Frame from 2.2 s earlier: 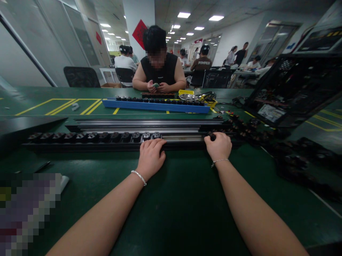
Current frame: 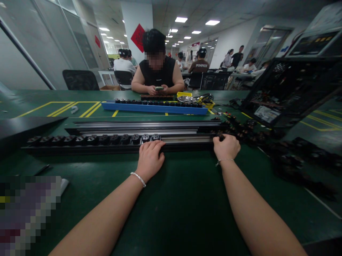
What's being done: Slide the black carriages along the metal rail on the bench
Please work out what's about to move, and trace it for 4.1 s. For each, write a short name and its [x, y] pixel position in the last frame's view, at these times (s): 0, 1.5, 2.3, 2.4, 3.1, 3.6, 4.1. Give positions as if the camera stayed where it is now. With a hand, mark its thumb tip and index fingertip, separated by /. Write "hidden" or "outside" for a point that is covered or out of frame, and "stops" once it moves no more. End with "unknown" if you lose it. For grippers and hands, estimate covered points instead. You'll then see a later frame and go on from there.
black rail carriage: [221, 137] [229, 138] [233, 138] [234, 138] [238, 138] [240, 138] [242, 138]
right hand: [218, 138]/[221, 136] [226, 139]/[229, 136] [230, 139]/[233, 136] [230, 139]/[234, 136] [234, 138]/[237, 137] [237, 139]/[240, 136] [239, 139]/[242, 136]

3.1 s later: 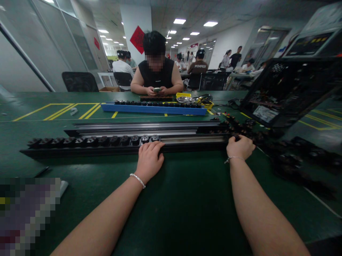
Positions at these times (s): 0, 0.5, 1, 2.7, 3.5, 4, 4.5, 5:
black rail carriage: [237, 138] [239, 138] [241, 138] [266, 152] hidden hidden hidden hidden
left hand: [161, 154]/[165, 144] [161, 153]/[165, 145] [161, 153]/[165, 144] [160, 153]/[164, 144] [157, 150]/[159, 151] [152, 148]/[153, 154] stops
right hand: [234, 138]/[236, 137] [236, 139]/[239, 136] [238, 139]/[241, 136] [259, 151]/[261, 152] [213, 149]/[212, 140] [154, 142]/[157, 136] [154, 140]/[158, 137] [159, 141]/[163, 138]

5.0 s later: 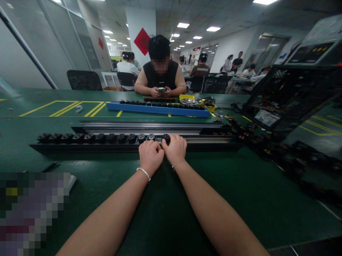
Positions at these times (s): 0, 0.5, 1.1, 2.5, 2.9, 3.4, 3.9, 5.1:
black rail carriage: [166, 139] [169, 139] [172, 138] [179, 139] [184, 139] [186, 138] [188, 139] [191, 139]
left hand: [158, 149]/[159, 153] [158, 149]/[159, 153] [158, 149]/[159, 153] [160, 147]/[165, 144] stops
right hand: [164, 140]/[168, 138] [167, 140]/[170, 138] [171, 140]/[174, 138] [177, 140]/[179, 138] [182, 140]/[184, 138] [184, 140]/[186, 139] [187, 139]/[188, 139] [189, 139]/[191, 140]

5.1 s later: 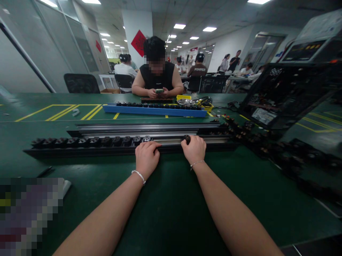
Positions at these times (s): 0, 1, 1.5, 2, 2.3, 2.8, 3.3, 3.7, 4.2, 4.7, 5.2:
black rail carriage: [187, 139] [194, 139] [196, 139] [196, 140] [199, 140] [201, 140] [206, 140] [209, 139] [211, 139] [214, 139] [217, 140]
right hand: [185, 140]/[187, 140] [192, 140]/[194, 140] [193, 140]/[195, 139] [194, 140]/[195, 139] [196, 140]/[197, 140] [199, 140]/[200, 139] [203, 140]/[205, 139] [206, 140]/[208, 139] [209, 140]/[211, 138] [211, 139]/[214, 138] [214, 140]/[216, 138]

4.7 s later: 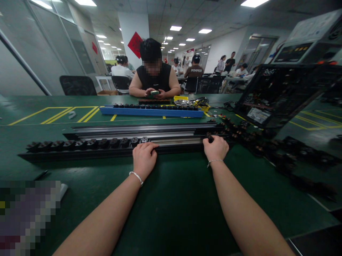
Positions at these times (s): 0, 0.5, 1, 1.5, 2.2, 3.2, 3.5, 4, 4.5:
black rail carriage: [211, 139] [213, 139] [216, 139] [219, 139] [223, 139] [226, 138] [226, 139] [231, 139] [234, 139]
right hand: [207, 139]/[210, 138] [210, 139]/[212, 138] [214, 139]/[216, 138] [217, 139]/[219, 138] [220, 140]/[223, 137] [222, 140]/[226, 137] [223, 140]/[226, 137] [227, 139]/[230, 137] [230, 139]/[233, 137]

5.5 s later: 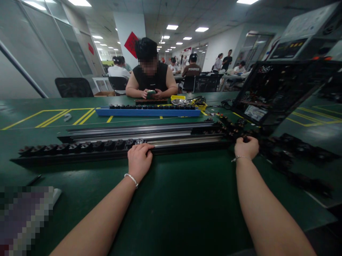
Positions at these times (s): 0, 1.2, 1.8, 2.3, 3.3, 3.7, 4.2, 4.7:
black rail carriage: [140, 142] [140, 142] [140, 142] [143, 142] [148, 142] [150, 142] [152, 141] [157, 142]
left hand: [149, 151]/[154, 147] [146, 151]/[151, 151] [127, 150]/[121, 140] [132, 157]/[131, 146] stops

